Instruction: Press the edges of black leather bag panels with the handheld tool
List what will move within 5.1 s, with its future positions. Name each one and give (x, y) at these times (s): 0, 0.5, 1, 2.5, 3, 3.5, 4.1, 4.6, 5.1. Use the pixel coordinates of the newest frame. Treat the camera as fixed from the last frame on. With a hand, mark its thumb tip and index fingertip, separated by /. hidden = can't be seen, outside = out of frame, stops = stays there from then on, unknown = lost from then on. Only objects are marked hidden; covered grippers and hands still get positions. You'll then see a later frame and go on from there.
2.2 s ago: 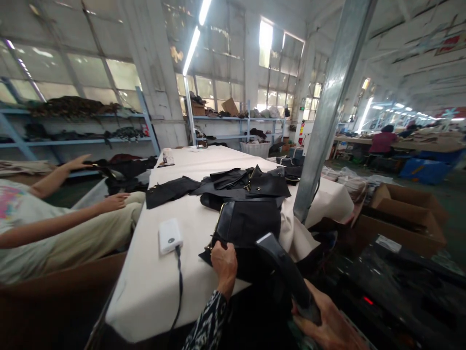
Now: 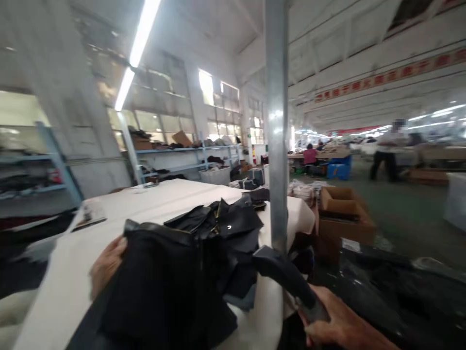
black curved handheld tool: hidden hidden (261, 299) (250, 269) (233, 254) (245, 261) (227, 281) (218, 256) (219, 279)
large black zippered bag panel with beige lining: hidden hidden (181, 334) (183, 313) (182, 305) (183, 308) (180, 315) stops

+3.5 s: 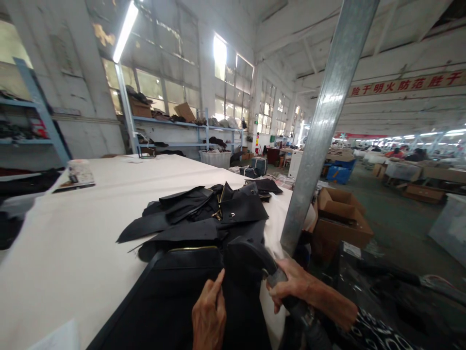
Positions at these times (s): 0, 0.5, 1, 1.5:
black curved handheld tool: (261, 260) (240, 280) (233, 250) (232, 278)
left hand: (218, 287)/(224, 270) (217, 322)/(225, 296) (221, 322)/(229, 303) (220, 321)/(229, 303)
right hand: (273, 295)/(266, 284) (260, 329)/(250, 301) (235, 280)/(234, 277) (241, 317)/(237, 309)

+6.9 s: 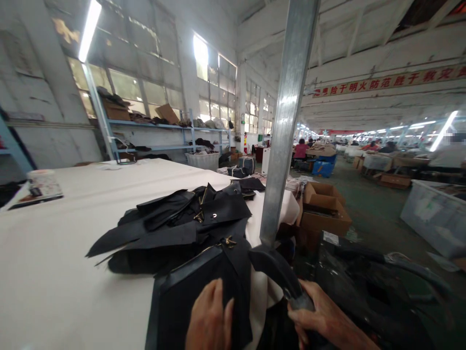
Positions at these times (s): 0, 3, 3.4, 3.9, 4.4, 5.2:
black curved handheld tool: (281, 272) (290, 253) (304, 266) (290, 285) (281, 274) (268, 258)
large black zippered bag panel with beige lining: (204, 297) (147, 252) (221, 267) (221, 268) (222, 261) (220, 263)
left hand: (224, 296)/(220, 279) (193, 215)/(199, 200) (249, 265)/(256, 259) (255, 267)/(246, 247) stops
right hand: (289, 316)/(288, 306) (301, 291)/(298, 283) (319, 310)/(311, 295) (303, 339)/(297, 306) unknown

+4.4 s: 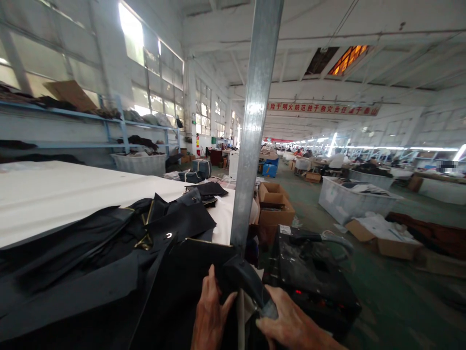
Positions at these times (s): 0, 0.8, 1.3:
black curved handheld tool: (262, 285) (247, 272) (251, 287)

